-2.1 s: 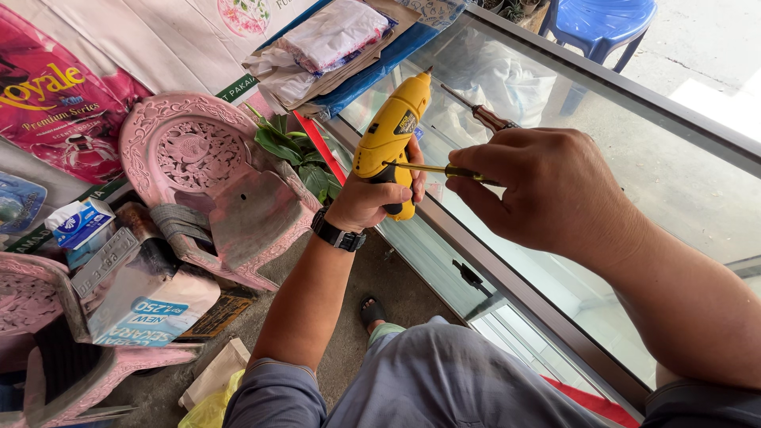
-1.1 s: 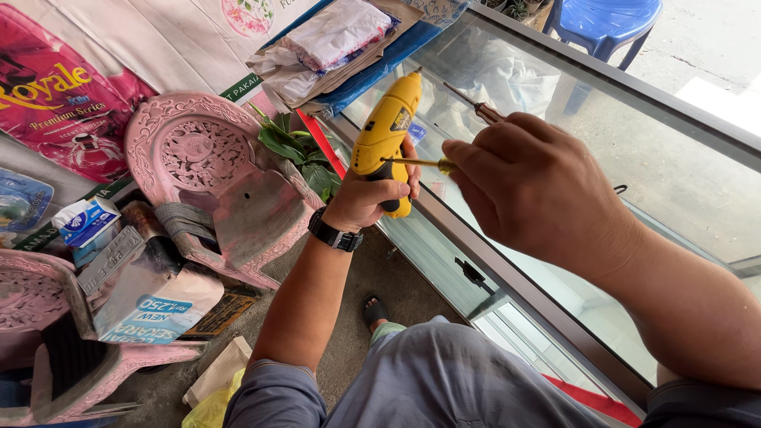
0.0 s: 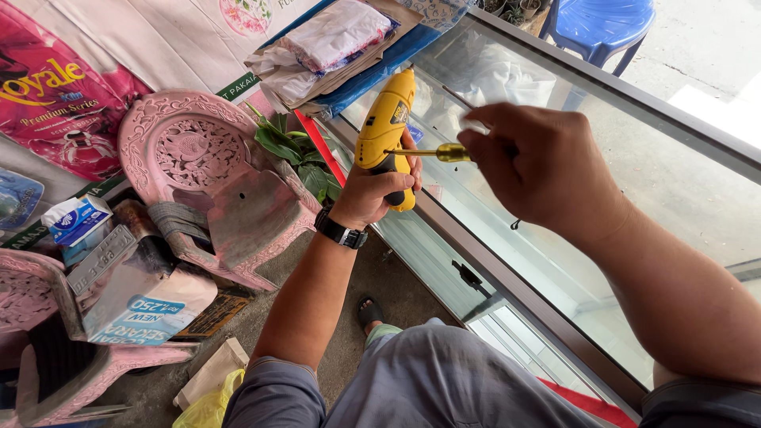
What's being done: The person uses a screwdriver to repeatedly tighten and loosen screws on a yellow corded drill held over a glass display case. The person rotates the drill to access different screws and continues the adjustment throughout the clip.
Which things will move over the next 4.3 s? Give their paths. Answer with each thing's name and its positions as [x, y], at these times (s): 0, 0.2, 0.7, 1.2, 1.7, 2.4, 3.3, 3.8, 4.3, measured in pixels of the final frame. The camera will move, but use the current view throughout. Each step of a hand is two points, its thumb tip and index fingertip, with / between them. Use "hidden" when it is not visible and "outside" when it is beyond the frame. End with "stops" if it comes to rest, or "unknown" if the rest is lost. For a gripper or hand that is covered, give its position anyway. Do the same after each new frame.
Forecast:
yellow and black electric drill: [383, 128] [387, 131] [390, 134] [384, 136] [382, 135] [351, 100] [458, 86] stops
yellow-handled screwdriver: [452, 152] [447, 148] [432, 172] [429, 182] [425, 179] [442, 157] [523, 165] [532, 165] [553, 154]
left hand: [410, 180]/[409, 143] [411, 184]/[412, 145] [409, 191]/[415, 146] [406, 191]/[411, 146] [403, 191]/[408, 145] [386, 150]/[379, 118] [463, 131]/[467, 90] [471, 147]/[490, 109] [468, 142]/[481, 107]
right hand: [474, 146]/[468, 120] [461, 161]/[461, 130] [446, 201]/[442, 168] [434, 207]/[439, 169] [442, 203]/[449, 165] [467, 155]/[463, 168] [518, 178]/[540, 164] [523, 184]/[538, 161] [548, 170]/[555, 154]

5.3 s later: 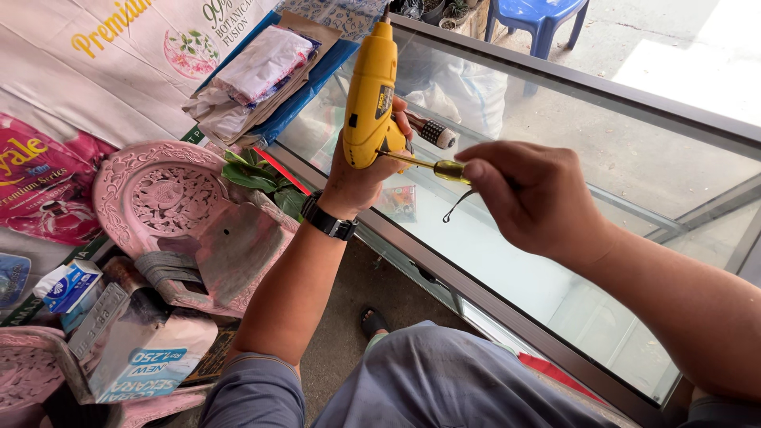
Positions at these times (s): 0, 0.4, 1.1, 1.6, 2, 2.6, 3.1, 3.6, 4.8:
yellow and black electric drill: [370, 105] [365, 106] [369, 110] [366, 111] [372, 116] [370, 116] [385, 132] [401, 151] [410, 156]
yellow-handled screwdriver: [451, 171] [440, 174] [441, 176] [438, 177] [436, 184] [428, 183] [444, 183] [430, 200] [436, 206]
left hand: [405, 160]/[400, 107] [404, 166]/[399, 114] [405, 172]/[400, 117] [407, 168]/[398, 118] [410, 175]/[405, 124] [409, 172]/[403, 123] [420, 183]/[412, 135] [435, 199]/[429, 155] [436, 208]/[436, 159]
right hand: [468, 174]/[456, 155] [450, 206]/[455, 162] [457, 194]/[467, 174] [444, 212]/[456, 184] [442, 217]/[449, 199] [451, 214]/[443, 200] [458, 211]/[467, 169] [455, 240]/[465, 196] [459, 247]/[475, 196]

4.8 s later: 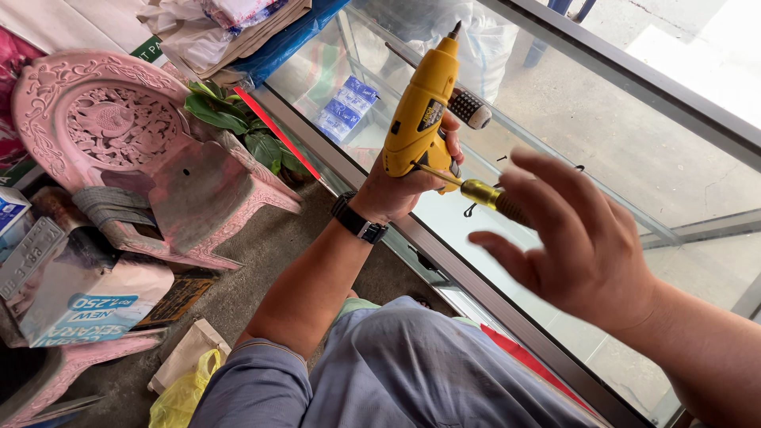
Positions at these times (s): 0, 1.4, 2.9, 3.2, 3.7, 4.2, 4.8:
yellow and black electric drill: [422, 117] [418, 114] [418, 107] [431, 119] [443, 127] [428, 144] [451, 123]
yellow-handled screwdriver: [480, 194] [514, 191] [550, 127] [537, 135] [535, 153] stops
left hand: [444, 183]/[452, 124] [442, 180]/[447, 121] [442, 163]/[440, 104] [450, 176]/[455, 130] [464, 199]/[465, 131] [448, 210]/[446, 176] [471, 150]/[480, 146]
right hand: [482, 239]/[520, 183] [482, 218]/[504, 180] [552, 140]/[571, 148] [520, 130]/[541, 121] [465, 219]/[459, 189] [469, 228]/[466, 193] [493, 175]/[512, 165]

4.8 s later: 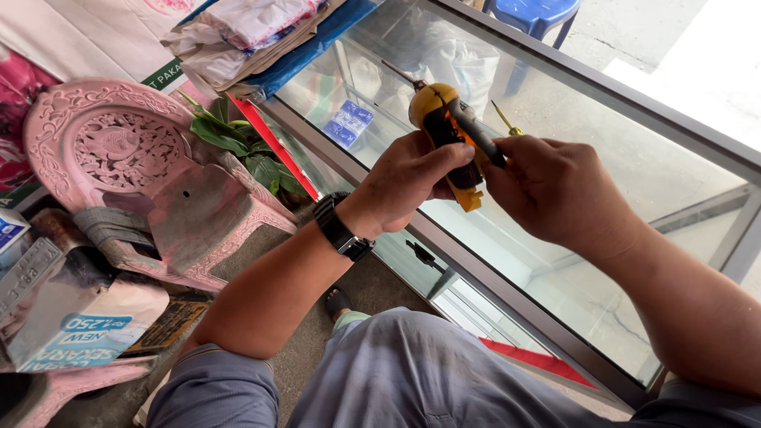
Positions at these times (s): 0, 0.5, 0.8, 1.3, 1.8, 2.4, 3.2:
yellow and black electric drill: [446, 128] [476, 113] [487, 97] [500, 79] [491, 88] [429, 140] [372, 177]
left hand: [464, 151]/[470, 151] [500, 127]/[503, 131] [518, 113]/[512, 113] [544, 100]/[525, 112] [521, 127]/[512, 119] [440, 211]/[458, 148] [361, 232]/[395, 196]
right hand: [484, 173]/[499, 165] [514, 144]/[516, 148] [531, 130]/[527, 132] [544, 122]/[529, 129] [526, 151]/[527, 135] [458, 227]/[484, 189] [523, 165]/[549, 148]

